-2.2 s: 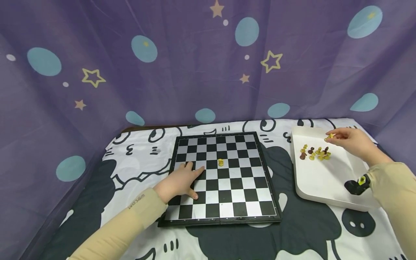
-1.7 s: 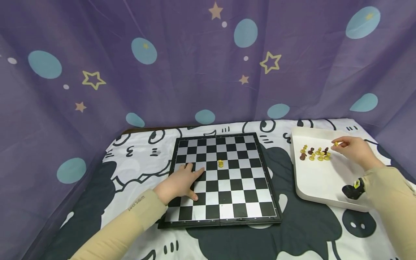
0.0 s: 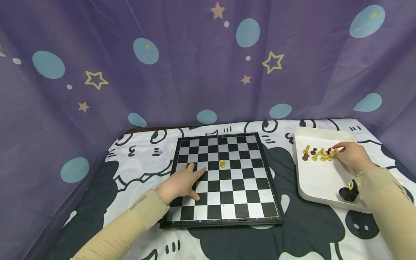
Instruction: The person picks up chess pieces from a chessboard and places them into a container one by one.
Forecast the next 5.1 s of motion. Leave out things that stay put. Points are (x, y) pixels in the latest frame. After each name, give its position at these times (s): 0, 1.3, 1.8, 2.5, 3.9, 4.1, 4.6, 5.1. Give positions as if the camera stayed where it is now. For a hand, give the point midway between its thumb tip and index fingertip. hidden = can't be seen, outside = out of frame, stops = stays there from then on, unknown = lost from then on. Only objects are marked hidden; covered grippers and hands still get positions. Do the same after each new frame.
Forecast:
right hand: (331, 153) (320, 144) (308, 146) (289, 148) (227, 152) (225, 155) (218, 160) (215, 162)

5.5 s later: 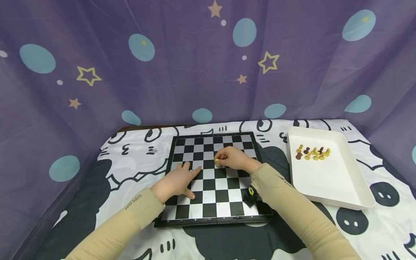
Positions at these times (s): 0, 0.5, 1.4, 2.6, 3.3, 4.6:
yellow chess piece: (217, 162) (217, 162) (217, 159) (242, 163) (270, 156) (326, 144)
right hand: (211, 162) (210, 162) (211, 159) (236, 162) (264, 155) (320, 141)

